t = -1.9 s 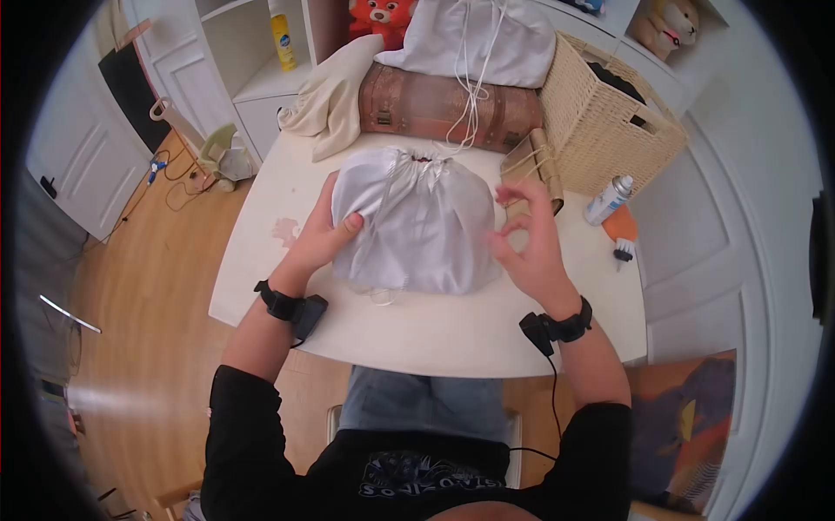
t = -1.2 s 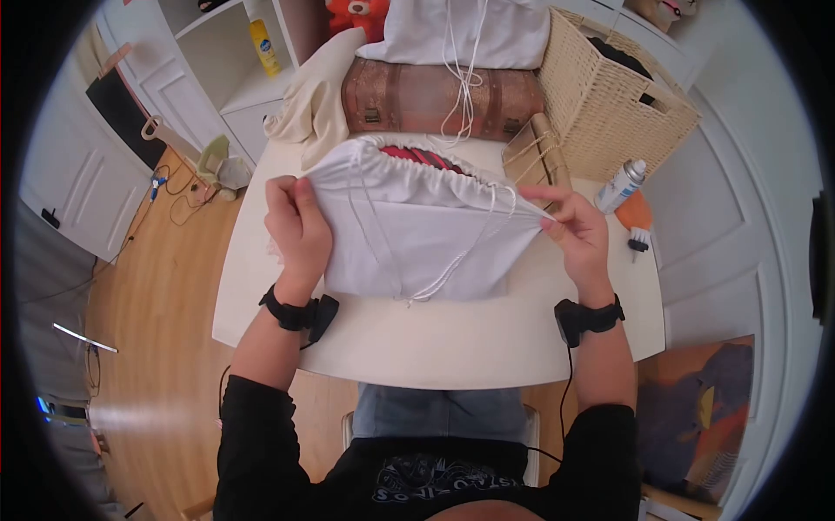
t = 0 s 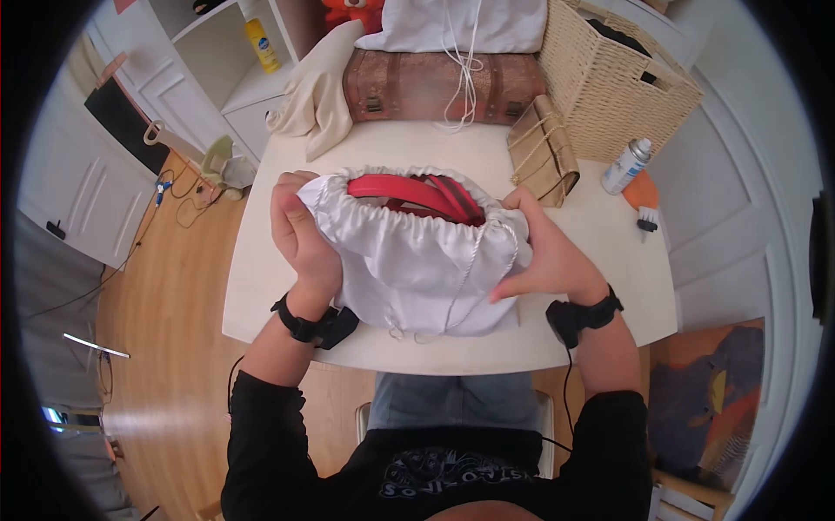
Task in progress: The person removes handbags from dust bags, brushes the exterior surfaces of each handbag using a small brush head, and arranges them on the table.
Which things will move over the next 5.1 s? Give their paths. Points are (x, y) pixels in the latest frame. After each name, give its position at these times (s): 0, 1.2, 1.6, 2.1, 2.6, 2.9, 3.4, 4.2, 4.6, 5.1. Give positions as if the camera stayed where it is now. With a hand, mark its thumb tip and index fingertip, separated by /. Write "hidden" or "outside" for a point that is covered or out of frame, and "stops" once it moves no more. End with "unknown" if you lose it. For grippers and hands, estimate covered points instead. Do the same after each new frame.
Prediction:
small white satin dust bag: (417, 267) (426, 214) (430, 218) (432, 245) (426, 253) (422, 262) (412, 247) (427, 268) (427, 264) (431, 271)
small red flap handbag: (415, 198) (414, 145) (421, 148) (443, 182) (442, 185) (435, 203) (426, 181) (433, 195) (425, 193) (425, 194)
left hand: (289, 192)/(320, 196) (382, 202)/(352, 143) (383, 201)/(365, 154) (383, 222)/(377, 169) (366, 223)/(375, 210) (307, 181)/(357, 149) (337, 169)/(342, 179) (378, 214)/(374, 159) (385, 227)/(377, 178) (377, 254)/(378, 178)
right hand: (486, 287)/(497, 221) (482, 217)/(511, 161) (506, 191)/(513, 187) (521, 227)/(514, 219) (480, 234)/(496, 175) (475, 239)/(498, 178) (462, 240)/(492, 170) (484, 288)/(478, 206) (488, 292)/(501, 216) (460, 190)/(481, 103)

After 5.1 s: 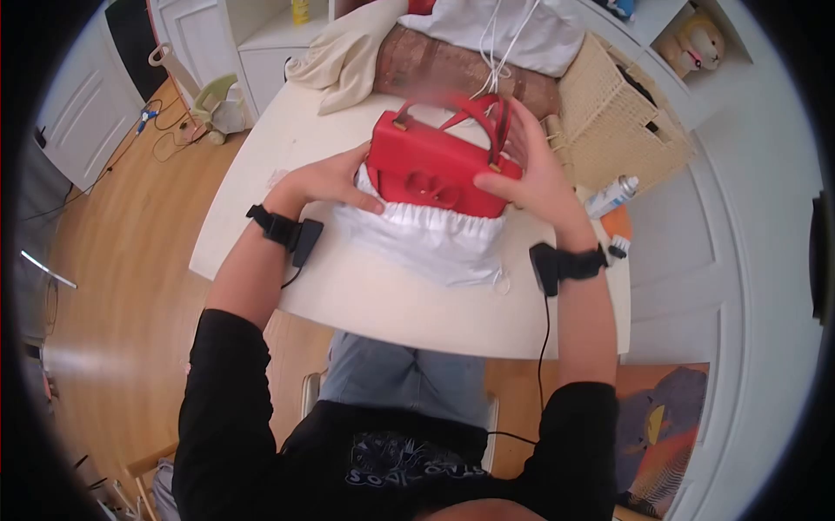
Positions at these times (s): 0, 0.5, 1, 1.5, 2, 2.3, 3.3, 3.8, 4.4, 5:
small white satin dust bag: (424, 244) (415, 249) (405, 174) (313, 136) (367, 128) (383, 145) (392, 146) (408, 226) (697, 11) (658, 90)
small red flap handbag: (441, 169) (429, 172) (578, 72) (562, 73) (516, 94) (510, 157) (520, 160) (521, 147) stops
left hand: (380, 214)/(394, 145) (374, 216)/(391, 144) (337, 137)/(348, 120) (254, 133)/(248, 121) (366, 164)/(348, 123) (359, 170)/(357, 138) (356, 145)/(354, 122) (380, 237)/(405, 216) (372, 141)/(372, 152) (374, 151)/(371, 158)
right hand: (481, 172)/(515, 105) (451, 202)/(456, 135) (605, 86)/(631, 64) (594, 70)/(606, 56) (545, 82)/(563, 75) (538, 132)/(566, 119) (522, 241)/(542, 227) (481, 264)/(500, 196) (699, 31)/(719, 23) outside

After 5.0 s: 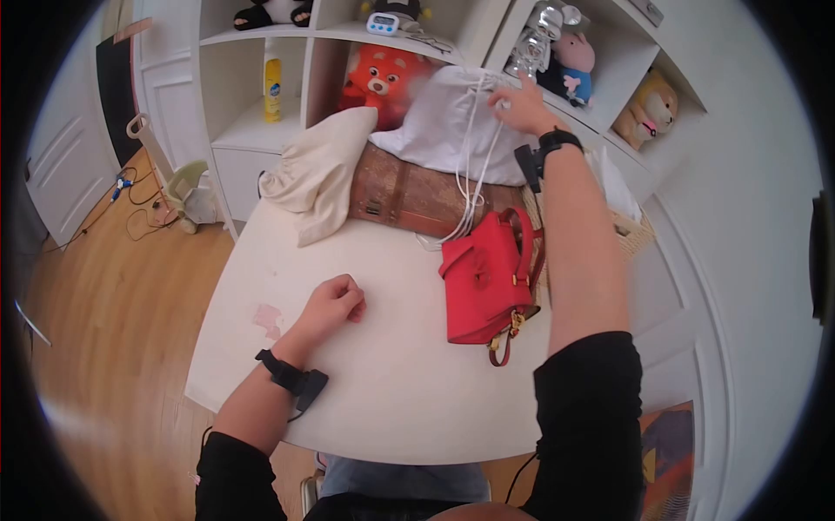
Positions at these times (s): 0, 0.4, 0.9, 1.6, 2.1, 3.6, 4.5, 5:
large white satin dust bag: (459, 128) (464, 123) (398, 246) (413, 364) (436, 378) (421, 394) (381, 410) (377, 387)
large red zippered handbag: hidden hidden hidden hidden hidden (430, 336) (417, 372) (436, 290)
left hand: (360, 293)/(358, 300) (360, 294)/(357, 304) (315, 238)/(326, 244) (392, 341)/(408, 304) (418, 374)/(472, 371) (324, 330)/(356, 281) (297, 349)/(313, 322) (255, 366)/(260, 351)
right hand: (495, 112)/(498, 98) (514, 90)/(520, 83) (506, 134)/(500, 88) (500, 404)/(508, 381) (516, 408)/(514, 394) (541, 394)/(564, 385) (491, 429)/(482, 364) (533, 352)/(532, 296)

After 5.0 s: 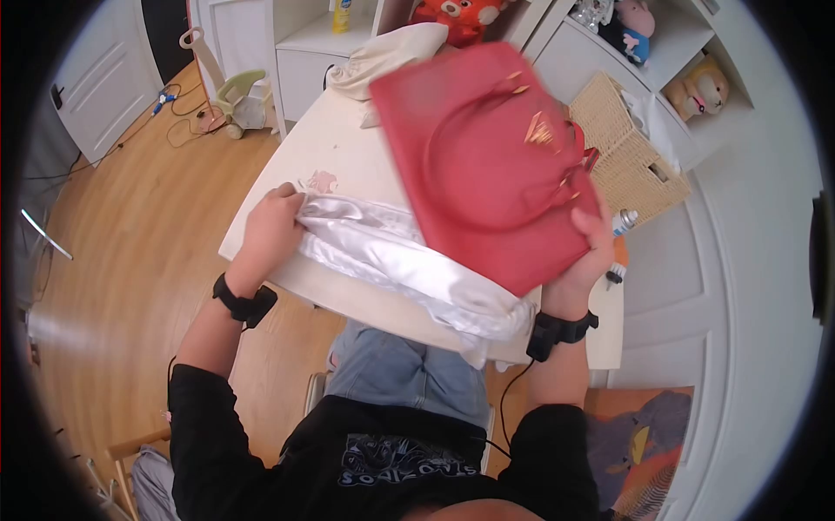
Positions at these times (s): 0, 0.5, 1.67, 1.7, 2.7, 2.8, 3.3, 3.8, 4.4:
large white satin dust bag: (411, 267) (345, 275) (411, 290) (422, 290) (652, 130) (650, 122) (661, 138) stops
cream cloth dust bag: (378, 59) (378, 59) (378, 59) (378, 59) (378, 59) (378, 59) (378, 59) (393, 66) (415, 64)
left hand: (296, 220)/(305, 206) (241, 212)/(246, 211) (351, 273)/(338, 257) (365, 273)/(351, 256) (398, 165)/(397, 169) (394, 163)/(395, 167) (375, 128)/(367, 120) (370, 58)/(360, 62) (411, 2)/(403, 0)
right hand: (578, 215)/(579, 172) (504, 182)/(508, 159) (484, 265)/(540, 205) (472, 297)/(525, 218) (641, 126)/(642, 140) (650, 126)/(662, 140) (532, 254)/(535, 254) (549, 255)/(549, 256) (545, 256)/(547, 257)

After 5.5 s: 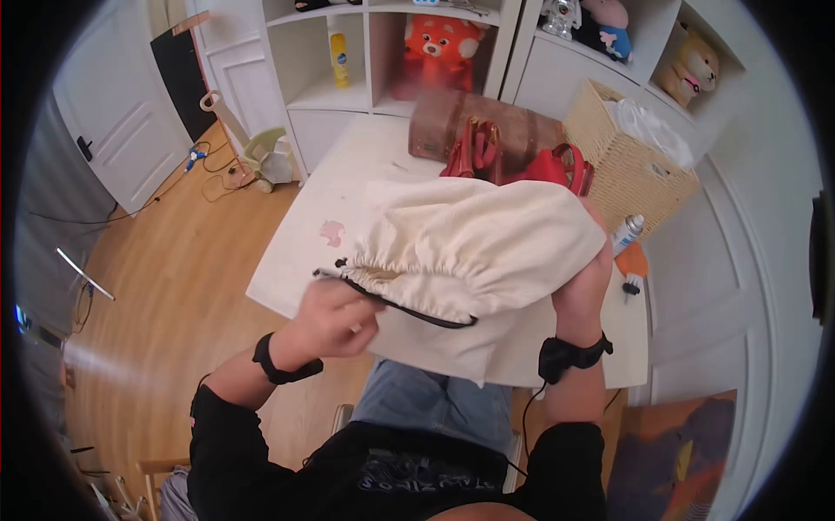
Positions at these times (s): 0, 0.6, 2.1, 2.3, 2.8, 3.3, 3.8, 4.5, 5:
cream cloth dust bag: (470, 260) (467, 279) (454, 264) (443, 257) (448, 258) (437, 276) (420, 283) (374, 310) (394, 336)
beige textured clutch: hidden hidden hidden hidden hidden (428, 275) (423, 277) (396, 259) (371, 266)
left hand: (364, 312)/(373, 310) (402, 322)/(401, 267) (349, 120)/(368, 112) (361, 128)/(365, 116) (367, 153)/(403, 132) (388, 260)/(414, 233) (378, 218)/(390, 188) (342, 209)/(339, 211) (335, 253)/(346, 240)
right hand: (582, 215)/(558, 200) (549, 265)/(559, 225) (560, 304)/(586, 284) (502, 324)/(516, 315) (513, 278)/(499, 248) (462, 336)/(435, 318) (430, 360)/(407, 333) (410, 327)/(441, 275) (397, 328)/(390, 250)

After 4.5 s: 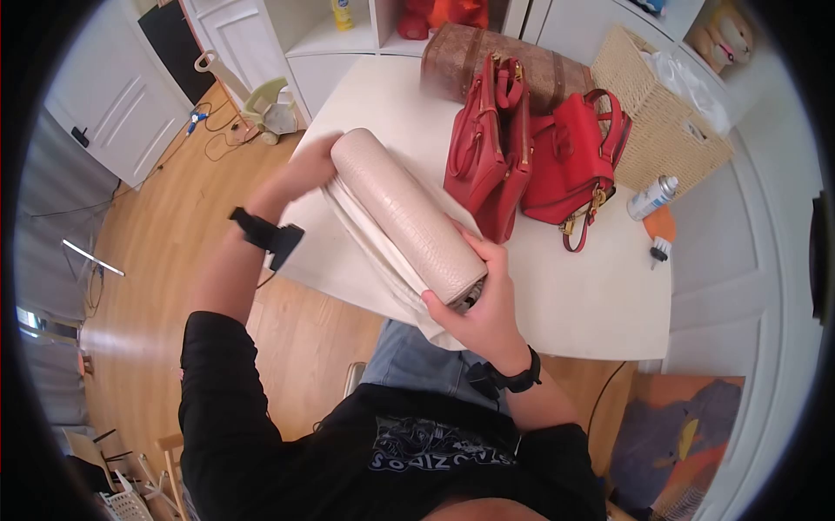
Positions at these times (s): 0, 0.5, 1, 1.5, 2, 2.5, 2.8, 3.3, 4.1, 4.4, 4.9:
large red zippered handbag: (491, 146) (491, 146) (491, 146) (491, 146) (491, 146) (491, 146) (491, 146) (491, 146) (491, 146) (510, 146) (521, 145)
cream cloth dust bag: (385, 267) (406, 296) (402, 302) (363, 291) (352, 296) (510, 202) hidden (708, 76) (701, 95) (701, 95) hidden
beige textured clutch: (407, 215) (374, 229) (357, 137) (410, 130) (491, 67) (491, 67) (491, 67) (491, 67) (555, 100) (507, 104) (565, 106)
left hand: (346, 156)/(343, 158) (340, 206)/(352, 190) (317, 215)/(336, 202) (297, 212)/(311, 202) (296, 210)/(306, 200) (330, 133)/(336, 131) (384, 125)/(390, 132) (395, 126)/(399, 144) (441, 166)/(431, 103) (442, 178)/(415, 123) (469, 190)/(437, 99)
right hand: (425, 292)/(462, 232) (409, 301)/(400, 204) (419, 139)/(393, 84) (408, 118)/(418, 96) (339, 303)/(330, 232) (533, 250)/(517, 189) unknown

